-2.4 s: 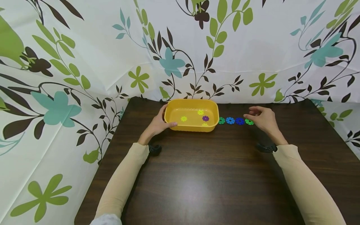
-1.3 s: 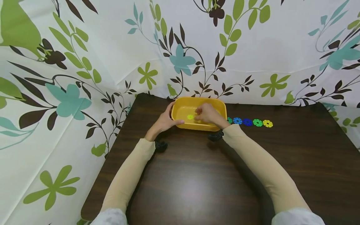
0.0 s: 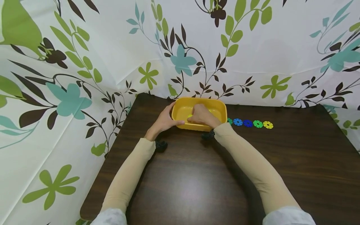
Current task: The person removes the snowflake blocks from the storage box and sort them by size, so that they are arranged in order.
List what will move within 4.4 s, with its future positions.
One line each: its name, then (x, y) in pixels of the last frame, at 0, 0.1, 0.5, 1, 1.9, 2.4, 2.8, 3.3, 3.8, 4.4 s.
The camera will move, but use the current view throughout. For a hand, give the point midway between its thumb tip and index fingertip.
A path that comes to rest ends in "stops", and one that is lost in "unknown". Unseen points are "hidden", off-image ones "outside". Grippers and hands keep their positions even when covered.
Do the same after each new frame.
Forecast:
small lime-yellow snowflake block: (190, 117) (190, 117) (202, 113) (231, 113) (275, 120) (278, 123) stops
right hand: (191, 119) (192, 118) (201, 114) (231, 114) (277, 121) (281, 123) (282, 124) (261, 111) (218, 107) (207, 113)

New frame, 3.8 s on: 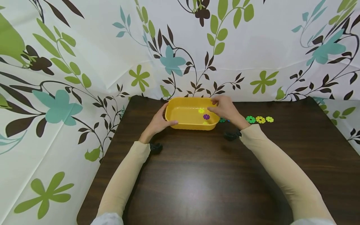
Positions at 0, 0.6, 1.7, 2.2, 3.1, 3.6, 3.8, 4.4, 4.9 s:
small lime-yellow snowflake block: (201, 111) hidden hidden hidden (214, 108) (234, 108) (243, 109) (269, 114) (278, 118)
right hand: (209, 105) (200, 112) (198, 113) (198, 112) (213, 108) (234, 109) (244, 109) (271, 114) (281, 117)

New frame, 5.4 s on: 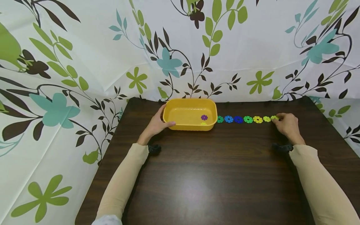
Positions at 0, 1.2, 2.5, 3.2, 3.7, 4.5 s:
small purple snowflake block: (204, 117) (204, 117) hidden (199, 112) (207, 111) (237, 113)
right hand: (278, 117) (203, 113) (201, 118) (200, 116) (206, 112) (238, 114)

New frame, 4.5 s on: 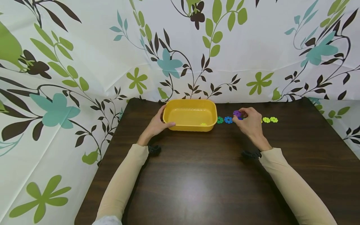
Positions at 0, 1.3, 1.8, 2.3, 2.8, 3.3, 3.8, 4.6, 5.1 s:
small purple snowflake block: (237, 114) (284, 117) (282, 118) stops
right hand: (238, 114) (288, 117) (286, 119) (286, 114) (255, 105) (214, 112) (205, 123) (203, 120) (199, 122)

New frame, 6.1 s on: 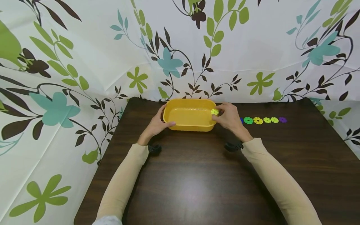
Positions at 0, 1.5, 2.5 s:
small lime-yellow snowflake block: (215, 112) (284, 116) (291, 119)
right hand: (214, 112) (286, 115) (295, 118)

